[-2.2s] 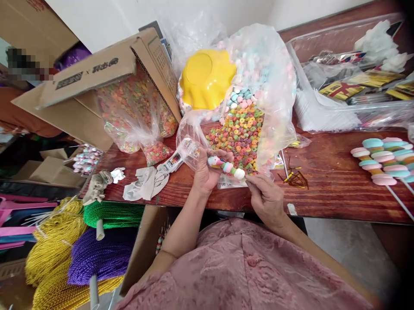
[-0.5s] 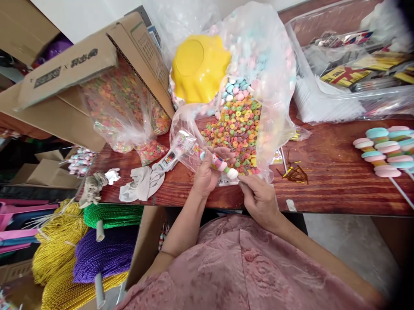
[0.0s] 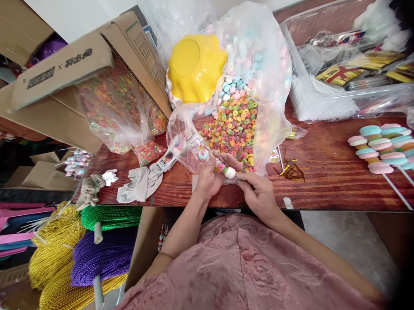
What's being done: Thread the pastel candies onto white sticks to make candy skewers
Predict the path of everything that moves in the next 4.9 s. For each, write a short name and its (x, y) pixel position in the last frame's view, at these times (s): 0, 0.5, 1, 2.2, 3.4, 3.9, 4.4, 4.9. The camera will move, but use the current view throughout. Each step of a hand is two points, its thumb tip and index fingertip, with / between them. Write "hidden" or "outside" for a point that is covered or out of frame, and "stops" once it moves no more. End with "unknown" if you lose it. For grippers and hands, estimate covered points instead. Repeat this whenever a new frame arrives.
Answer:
pastel candy skewer with white end candy: (217, 164) (215, 157) (206, 167) (200, 168) (213, 170) (200, 166) (209, 176) (218, 186)
clear printed candy wrapper: (196, 145) (205, 149) (201, 166) (196, 165) (211, 170) (201, 168) (209, 180) (218, 191)
left hand: (216, 151)/(222, 157) (229, 159)/(234, 162) (199, 149)/(205, 163) (203, 151)/(202, 164) (227, 168)/(227, 174) (202, 151)/(206, 155) (205, 165)/(214, 161) (220, 169)/(225, 174)
right hand: (240, 182)/(232, 180) (236, 175)/(232, 177) (240, 182)/(232, 182) (228, 189)/(231, 198) (242, 165)/(239, 170) (220, 157)/(223, 148) (212, 162)/(207, 164) (227, 155)/(228, 159)

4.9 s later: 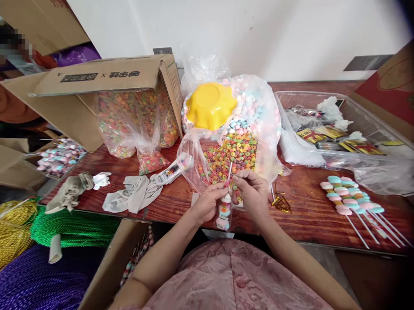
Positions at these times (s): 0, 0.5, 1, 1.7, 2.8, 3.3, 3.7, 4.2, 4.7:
pastel candy skewer with white end candy: (226, 205) (216, 228) (225, 229) (229, 216) (229, 215) (238, 213) (230, 213) (239, 205) (234, 226)
clear printed candy wrapper: (225, 209) (214, 229) (223, 229) hidden (228, 219) (237, 217) (229, 217) (230, 221) (232, 226)
gold twist tie: hidden hidden hidden (281, 202) (299, 187) (243, 195) (234, 195) (244, 192) (254, 216)
left hand: (232, 189)/(232, 195) (239, 223)/(228, 231) (242, 221)/(234, 229) (237, 215)/(235, 222) (238, 205)/(233, 207) (251, 198)/(248, 205) (240, 200)/(238, 207) (252, 199)/(248, 208) (259, 228)/(250, 229)
right hand: (237, 178)/(237, 182) (239, 218)/(238, 221) (246, 224)/(235, 215) (280, 204)/(274, 204) (304, 189)/(300, 191) (252, 202)/(239, 196) (245, 202)/(236, 195) (249, 202)/(249, 204) (261, 228)/(255, 233)

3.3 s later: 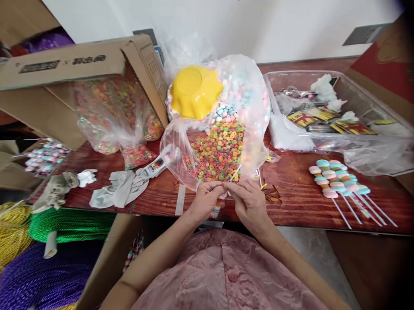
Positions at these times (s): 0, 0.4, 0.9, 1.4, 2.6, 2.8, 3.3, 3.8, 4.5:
pastel candy skewer with white end candy: (219, 201) (211, 202) (218, 194) (211, 215) (223, 198) (235, 138) (198, 202) hidden hidden
clear printed candy wrapper: (217, 205) (210, 205) (210, 210) (209, 215) (223, 201) (235, 134) (197, 206) hidden hidden
gold twist tie: (224, 183) (216, 184) (224, 180) (230, 203) (233, 162) (233, 155) (204, 175) hidden hidden
left hand: (230, 186)/(229, 193) (221, 189)/(220, 196) (229, 187)/(227, 196) (233, 215)/(226, 217) (228, 159)/(232, 150) (214, 150)/(220, 143) (204, 178)/(207, 164) unknown
right hand: (233, 189)/(220, 184) (226, 191)/(217, 184) (228, 190)/(230, 192) (238, 215)/(232, 220) (223, 166)/(229, 174) (234, 162)/(234, 168) (211, 175)/(213, 182) (188, 217)/(182, 214) (298, 207)/(296, 205)

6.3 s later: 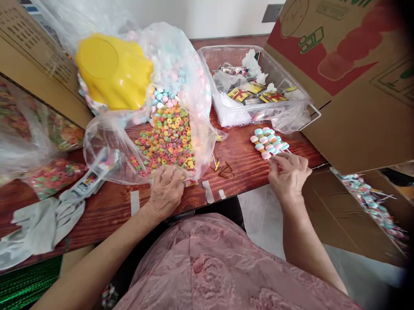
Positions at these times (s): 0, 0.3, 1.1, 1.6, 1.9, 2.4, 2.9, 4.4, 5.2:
pastel candy skewer with pink end candy: (260, 147) (263, 148) (249, 157) (247, 158) (246, 158) (213, 187) (212, 190) (194, 194) (186, 197)
clear printed candy wrapper: (171, 178) (181, 190) (184, 191) (183, 193) (184, 195) (178, 190) (180, 193) (177, 196) (177, 204)
left hand: (184, 181)/(186, 181) (185, 191)/(185, 193) (189, 196)/(192, 193) (188, 201)/(188, 197) (182, 197)/(182, 203) (184, 195)/(176, 199) (185, 203)/(180, 208) (183, 202)/(182, 191) (193, 222)/(193, 202)
right hand: (271, 161)/(270, 160) (272, 162)/(274, 163) (262, 169)/(263, 170) (259, 170)/(260, 170) (261, 170)/(261, 169) (237, 189)/(233, 190) (239, 186)/(235, 188) (225, 188)/(217, 193) (214, 179)/(212, 184)

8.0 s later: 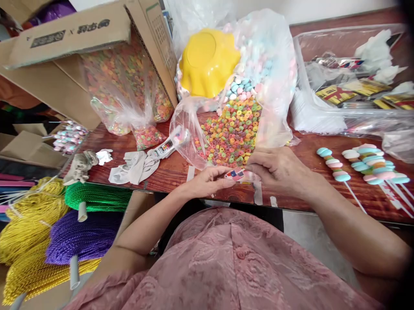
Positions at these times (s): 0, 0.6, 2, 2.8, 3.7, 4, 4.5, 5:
pastel candy skewer with pink end candy: (232, 177) (218, 175) (213, 200) (234, 203) (233, 192) (247, 196) (235, 186) (232, 189)
clear printed candy wrapper: (233, 176) (218, 178) (211, 201) hidden (231, 195) (245, 198) (227, 199) (225, 200)
gold twist tie: hidden hidden hidden hidden (303, 164) (273, 180) (249, 179) (246, 179)
left hand: (240, 183)/(242, 180) (226, 158)/(227, 163) (235, 197)/(222, 203) (243, 201)/(238, 207) (250, 185)/(246, 190) (267, 188)/(260, 195) (248, 181)/(245, 190) (244, 182)/(244, 191)
right hand: (250, 164)/(252, 172) (236, 163)/(236, 154) (234, 193)/(231, 193) (242, 198)/(245, 205) (312, 164)/(312, 162) (283, 178)/(280, 175) (258, 188)/(253, 178) (249, 187)/(244, 184)

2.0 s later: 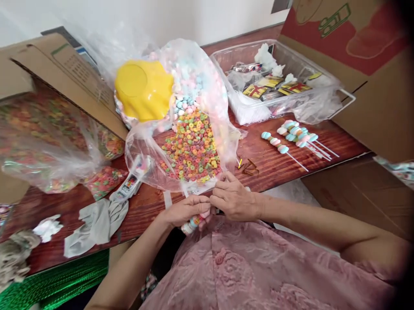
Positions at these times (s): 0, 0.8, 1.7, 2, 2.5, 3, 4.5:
pastel candy skewer with pink end candy: (197, 220) (218, 211) (211, 204) (224, 201) (211, 197) (210, 200) (210, 193)
clear printed candy wrapper: (195, 222) hidden (210, 208) (223, 204) (208, 213) (208, 214) hidden
gold twist tie: hidden hidden (254, 154) (237, 179) (218, 186) (217, 186) (212, 179)
left hand: (214, 208)/(206, 218) (224, 207)/(222, 213) (222, 190)/(221, 196) (236, 186)/(233, 195) (220, 186)/(221, 195) (217, 189)/(221, 197) (217, 183)/(217, 192)
right hand: (213, 202)/(212, 204) (223, 203)/(228, 208) (259, 152)/(259, 150) (243, 173)/(240, 173) (229, 190)/(220, 184) (223, 191)/(217, 191) (220, 189)/(220, 191)

